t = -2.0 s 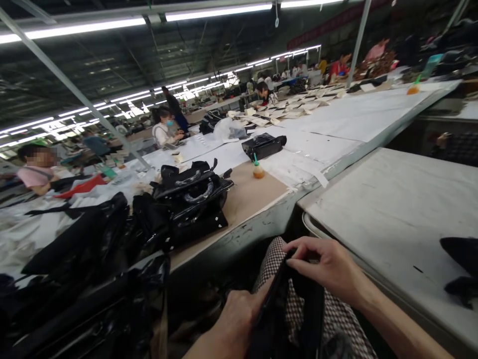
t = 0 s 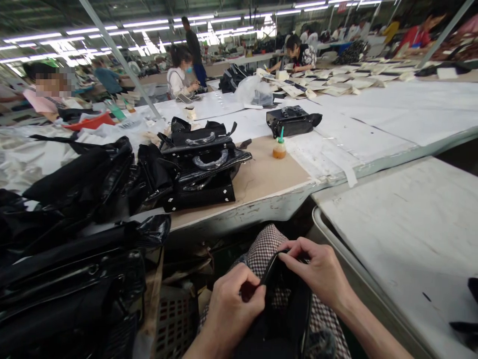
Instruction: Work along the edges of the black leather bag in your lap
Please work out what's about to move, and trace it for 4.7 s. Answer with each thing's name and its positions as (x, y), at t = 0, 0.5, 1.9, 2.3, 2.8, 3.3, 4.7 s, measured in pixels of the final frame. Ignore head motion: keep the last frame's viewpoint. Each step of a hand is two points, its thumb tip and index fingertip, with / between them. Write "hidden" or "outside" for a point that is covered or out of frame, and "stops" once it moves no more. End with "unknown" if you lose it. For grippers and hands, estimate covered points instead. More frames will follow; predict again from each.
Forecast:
black leather handbag: (280, 317) (283, 319) (285, 313) (286, 315) (278, 311) (279, 323) (281, 305)
left hand: (258, 285)/(257, 295) (269, 269)/(266, 284) (271, 265)/(275, 274) (273, 267)/(275, 278) (278, 265)/(282, 263) (257, 258)/(257, 278) (288, 247)/(287, 256)
right hand: (284, 254)/(291, 265) (282, 261)/(289, 272) (292, 265)/(290, 271) (291, 261)/(291, 270) (288, 258)/(302, 262) (287, 318)/(308, 253) (298, 309)/(290, 264)

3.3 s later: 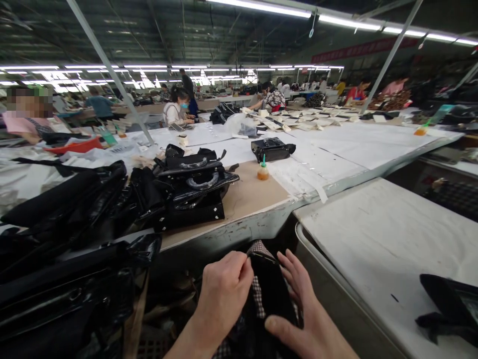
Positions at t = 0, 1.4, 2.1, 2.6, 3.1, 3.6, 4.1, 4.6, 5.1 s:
black leather handbag: (265, 314) (267, 300) (269, 297) (268, 300) (264, 290) (277, 293) (287, 289) (277, 287) (263, 279)
left hand: (245, 258)/(245, 277) (271, 251)/(270, 257) (271, 247)/(269, 253) (271, 253)/(269, 258) (271, 250)/(268, 254) (283, 246)/(284, 248) (295, 245)/(297, 248) (280, 250)/(279, 252) (266, 244)/(266, 249)
right hand: (272, 309)/(288, 254) (280, 300)/(273, 266) (288, 302)/(280, 277) (286, 283)/(273, 263) (278, 266)/(270, 249) (291, 284)/(287, 278) (304, 275)/(305, 293) (289, 262)/(278, 257) (276, 259)/(267, 244)

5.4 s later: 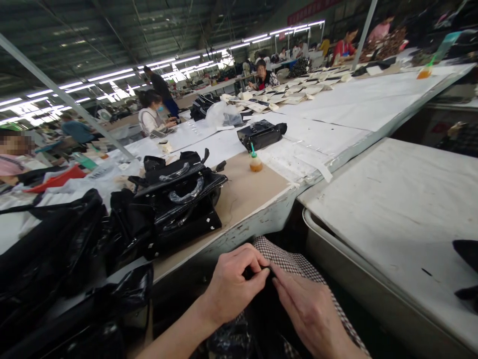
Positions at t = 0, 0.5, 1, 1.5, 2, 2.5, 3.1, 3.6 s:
black leather handbag: (265, 321) (251, 319) (251, 321) (249, 322) (251, 326) (252, 321) (255, 317) (260, 308)
left hand: (265, 269)/(258, 279) (243, 275)/(247, 271) (238, 279)/(249, 275) (236, 280)/(250, 275) (238, 283)/(252, 278) (247, 280)/(254, 272) (248, 271)/(253, 275) (251, 264)/(260, 267)
right hand: (280, 284)/(268, 267) (266, 279)/(259, 263) (263, 274)/(257, 267) (262, 279)/(256, 277) (261, 280)/(252, 285) (266, 277)/(265, 283) (267, 272)/(269, 279) (268, 270)/(267, 260)

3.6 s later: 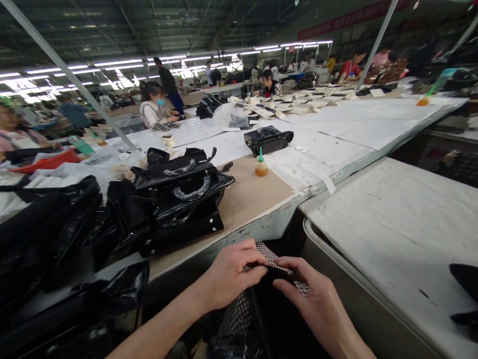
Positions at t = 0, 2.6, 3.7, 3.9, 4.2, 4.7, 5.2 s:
black leather handbag: (270, 319) (260, 311) (263, 322) (261, 323) (258, 317) (263, 315) (266, 302)
left hand: (261, 271)/(270, 275) (265, 280)/(258, 267) (256, 275)/(260, 277) (258, 275)/(260, 279) (249, 279)/(254, 269) (258, 268)/(259, 274) (251, 258)/(251, 263)
right hand: (278, 279)/(277, 268) (278, 291)/(269, 273) (273, 277)/(265, 274) (267, 282)/(259, 273) (264, 273)/(257, 271) (269, 267)/(260, 272) (267, 267)/(260, 261)

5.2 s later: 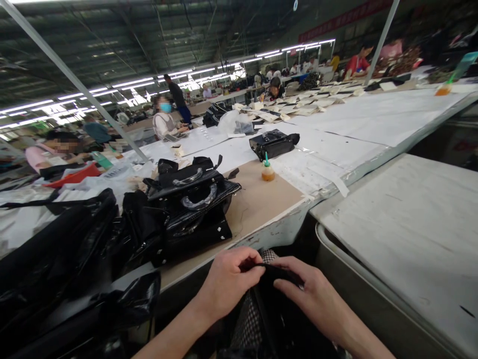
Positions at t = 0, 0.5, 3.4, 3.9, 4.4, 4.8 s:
black leather handbag: (278, 319) (286, 284) hidden hidden (291, 339) (292, 351)
left hand: (261, 270)/(261, 275) (274, 251)/(269, 249) unknown
right hand: (278, 280)/(270, 272) (288, 258)/(278, 257) unknown

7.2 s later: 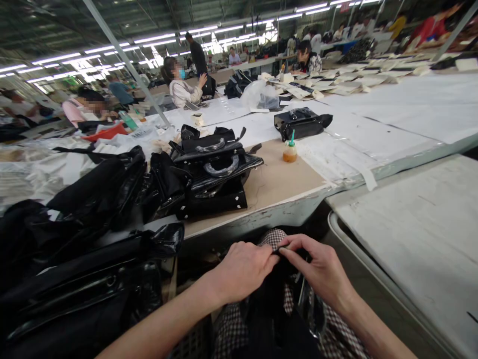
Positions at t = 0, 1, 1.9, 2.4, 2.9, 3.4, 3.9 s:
black leather handbag: (275, 314) (288, 326) (302, 335) (310, 326) (300, 332) (323, 354) (321, 346)
left hand: (275, 259)/(266, 267) (266, 296)/(256, 319) (284, 272)/(298, 266) (289, 274)/(316, 272) (278, 288)/(301, 268) (322, 289)/(326, 295) (331, 276)/(328, 285)
right hand: (286, 251)/(290, 258) (296, 252)/(299, 262) (308, 278)/(327, 277) (339, 353)/(341, 271) (328, 323)/(309, 277) (348, 332)/(325, 281) outside/(347, 323)

